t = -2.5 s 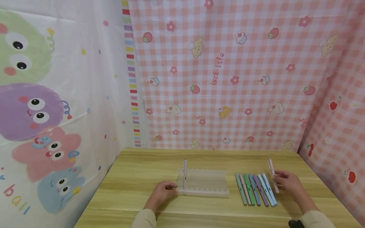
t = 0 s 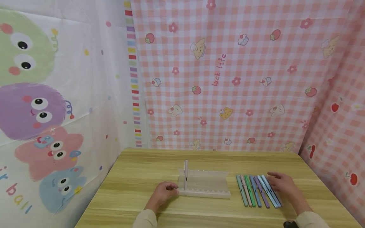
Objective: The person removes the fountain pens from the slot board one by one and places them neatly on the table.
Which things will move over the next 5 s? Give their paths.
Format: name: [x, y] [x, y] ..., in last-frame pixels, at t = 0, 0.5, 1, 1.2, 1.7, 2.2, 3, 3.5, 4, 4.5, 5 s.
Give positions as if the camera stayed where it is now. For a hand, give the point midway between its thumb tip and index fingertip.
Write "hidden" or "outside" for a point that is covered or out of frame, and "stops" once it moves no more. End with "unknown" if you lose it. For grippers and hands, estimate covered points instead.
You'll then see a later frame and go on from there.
light pink fountain pen: [186, 175] [186, 175] [186, 175] [186, 175] [186, 175] [186, 175] [186, 174] [188, 170] [193, 166] [207, 162] [232, 160]
right hand: [263, 171] [240, 164] [218, 166] [210, 169] [195, 174] [188, 174] [184, 175] [186, 170] [191, 164] [205, 158] [228, 155]

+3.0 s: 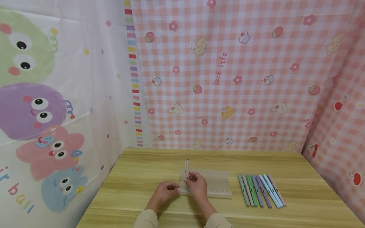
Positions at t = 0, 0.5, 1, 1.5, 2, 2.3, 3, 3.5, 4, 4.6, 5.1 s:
light pink fountain pen: [187, 174] [189, 170] [194, 166] [208, 161] [233, 160] [246, 161] [272, 170] [282, 175] [284, 183] [284, 187] [282, 190]
right hand: [185, 174] [187, 169] [192, 164] [206, 158] [229, 154] [242, 156] [266, 167] [273, 171] [278, 177] [278, 181] unknown

